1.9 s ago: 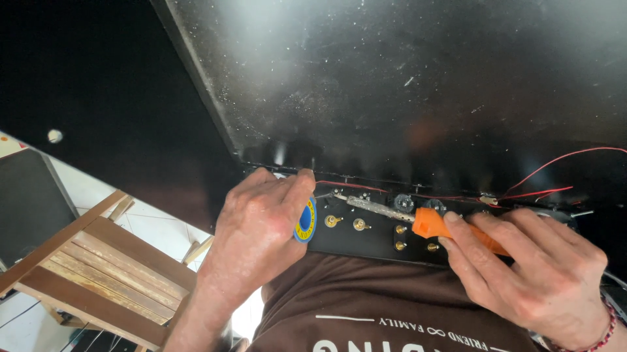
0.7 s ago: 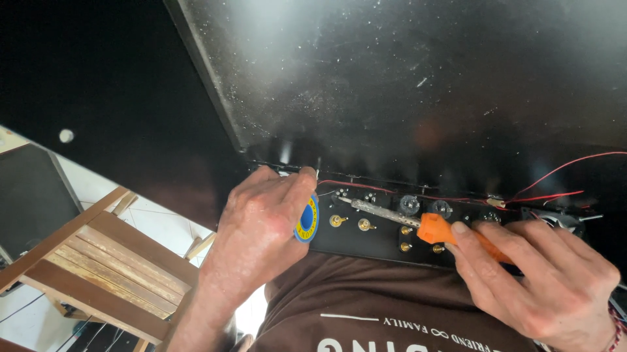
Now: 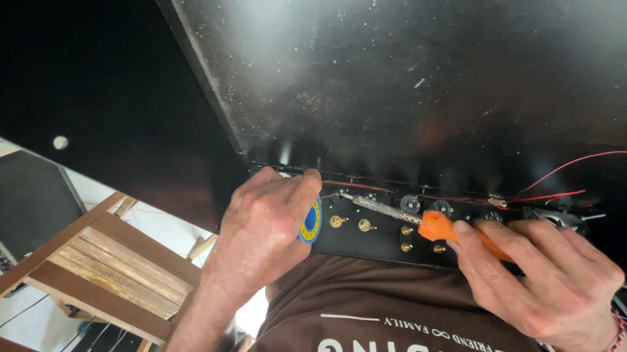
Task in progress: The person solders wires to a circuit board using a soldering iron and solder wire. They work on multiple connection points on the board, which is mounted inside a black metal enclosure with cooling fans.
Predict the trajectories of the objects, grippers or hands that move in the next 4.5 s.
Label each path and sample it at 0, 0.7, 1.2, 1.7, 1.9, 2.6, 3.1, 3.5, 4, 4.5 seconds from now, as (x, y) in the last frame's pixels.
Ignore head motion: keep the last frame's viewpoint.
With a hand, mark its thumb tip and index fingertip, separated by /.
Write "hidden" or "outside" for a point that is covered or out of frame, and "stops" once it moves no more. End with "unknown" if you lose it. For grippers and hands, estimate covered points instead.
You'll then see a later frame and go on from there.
blue and yellow solder wire spool: (311, 221) (316, 223) (319, 223) (320, 222) stops
left hand: (282, 212)/(313, 181) (280, 216)/(318, 184) (283, 211)/(322, 183) stops

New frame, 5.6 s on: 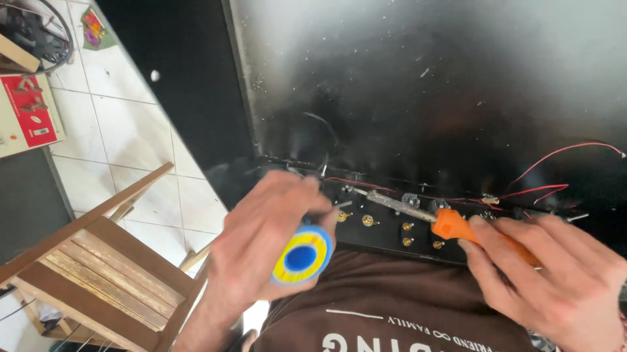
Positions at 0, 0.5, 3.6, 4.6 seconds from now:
orange-handled soldering iron: (452, 225) (428, 226) outside outside
blue and yellow solder wire spool: (302, 254) (175, 276) (424, 230) (533, 265)
left hand: (338, 232)/(331, 210) (223, 226)/(140, 210) (461, 215)/(439, 152) (578, 282)/(582, 206)
right hand: (466, 237)/(478, 230) (441, 234)/(450, 227) outside (573, 264)/(583, 276)

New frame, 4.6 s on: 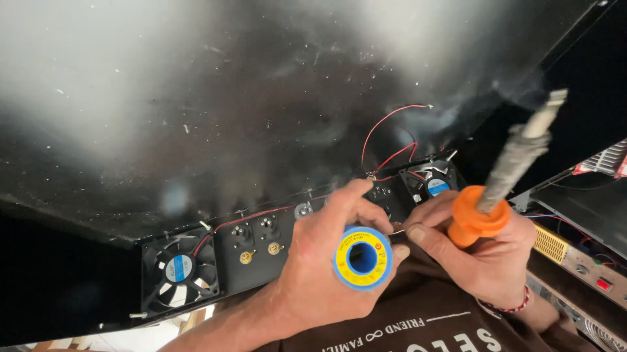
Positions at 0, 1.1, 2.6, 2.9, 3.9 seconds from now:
orange-handled soldering iron: (480, 212) (566, 208) (596, 216) (534, 213) (485, 222)
blue and yellow solder wire spool: (362, 258) (350, 222) (342, 258) (345, 257) hidden
left hand: (407, 253)/(377, 186) (381, 240)/(359, 163) (389, 260)/(396, 229) (354, 247)/(374, 246) (374, 207)/(380, 202)
right hand: (412, 229)/(421, 237) (454, 225)/(482, 230) (467, 225)/(509, 230) (462, 227)/(474, 220) (524, 248)/(514, 223)

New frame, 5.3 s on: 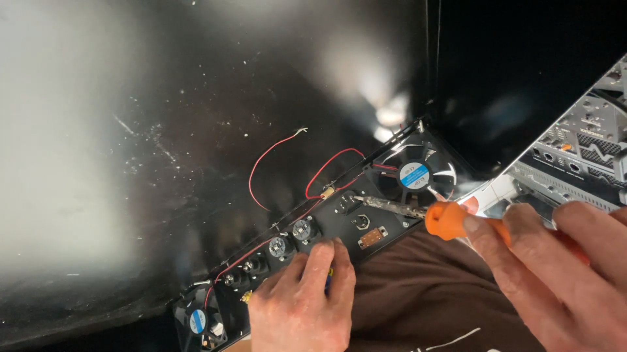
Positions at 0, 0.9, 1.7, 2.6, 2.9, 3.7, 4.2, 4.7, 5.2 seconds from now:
orange-handled soldering iron: (449, 221) (442, 230) (431, 247) (423, 256) (428, 252) (428, 250) (428, 252) (435, 250) (430, 252)
left hand: (322, 253)/(337, 246) (324, 259)/(336, 249) (319, 263)/(338, 252) (324, 257)/(334, 264) (320, 255)/(333, 258) (345, 235)/(334, 255) (357, 232)/(337, 251) (333, 243)/(336, 246) (366, 237)/(334, 247)
right hand: (513, 221)/(479, 206) (504, 223)/(470, 224) (462, 253)/(468, 251) (465, 267)/(450, 262) (471, 268)/(454, 258) (479, 266)/(459, 256) (462, 269)/(469, 261) (471, 265)/(475, 262) (465, 264)/(463, 258)

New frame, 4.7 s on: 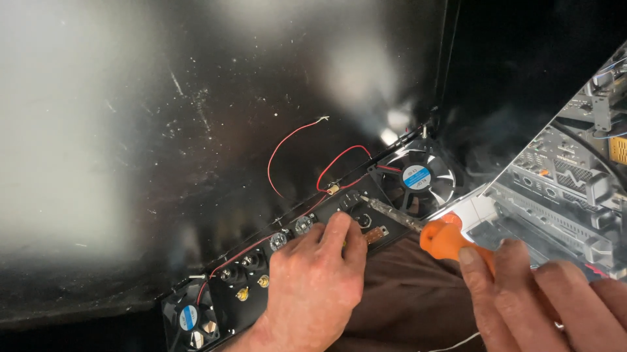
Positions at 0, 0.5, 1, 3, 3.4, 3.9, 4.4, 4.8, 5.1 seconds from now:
orange-handled soldering iron: (443, 240) (439, 240) (439, 239) (469, 227) (451, 223) (466, 231) (444, 229) stops
blue and yellow solder wire spool: hidden hidden (343, 237) (334, 232) (336, 231) (335, 229) (336, 230) (325, 234) (314, 238)
left hand: (344, 234)/(346, 238) (377, 228)/(344, 238) (378, 226)/(346, 228) (338, 223)/(341, 217) (327, 228)/(343, 217) (324, 235)/(343, 214) (357, 220)/(345, 213) (311, 237)/(336, 218) (312, 245)/(325, 228)
right hand: (476, 253)/(480, 250) (472, 251)/(471, 245) (465, 251)/(501, 258) (480, 254)/(492, 222) (514, 243)/(488, 221) (464, 219)/(466, 230) (507, 261)/(483, 229) (504, 254)/(477, 232) (504, 263)/(478, 236)

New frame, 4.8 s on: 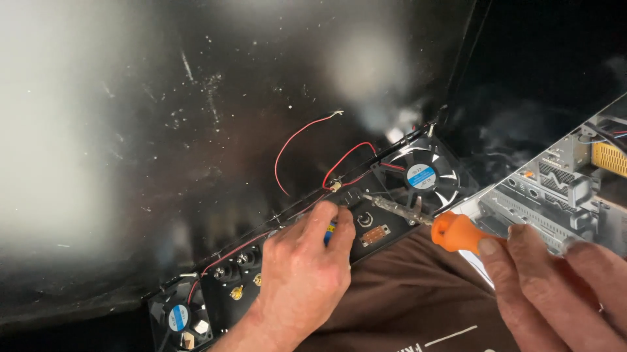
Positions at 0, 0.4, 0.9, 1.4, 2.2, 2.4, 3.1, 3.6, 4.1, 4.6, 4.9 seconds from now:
orange-handled soldering iron: (455, 232) (454, 232) (477, 224) (427, 228) (420, 225) (424, 225) (403, 236) (407, 237) (405, 238) (398, 241) (399, 241)
blue and yellow solder wire spool: (330, 231) (319, 235) (316, 235) (315, 230) (305, 218) (307, 218) (306, 218) (305, 219) hidden hidden hidden
left hand: (316, 234)/(343, 214) (316, 242)/(331, 225) (312, 247)/(324, 219) (306, 250)/(306, 215) (307, 237)/(302, 210) (303, 238)/(305, 211) (301, 241)/(305, 207) (302, 240)/(304, 212) (303, 242)/(309, 208) (312, 234)/(311, 209) (358, 234)/(315, 207)
right hand: (520, 256)/(492, 233) (520, 264)/(493, 236) (494, 240)/(488, 243) (472, 256)/(462, 230) (473, 262)/(455, 226) (478, 260)/(456, 227) (449, 262)/(432, 242) (453, 275)/(432, 250) (448, 280)/(432, 251) (443, 269)/(426, 250) (437, 269)/(424, 251)

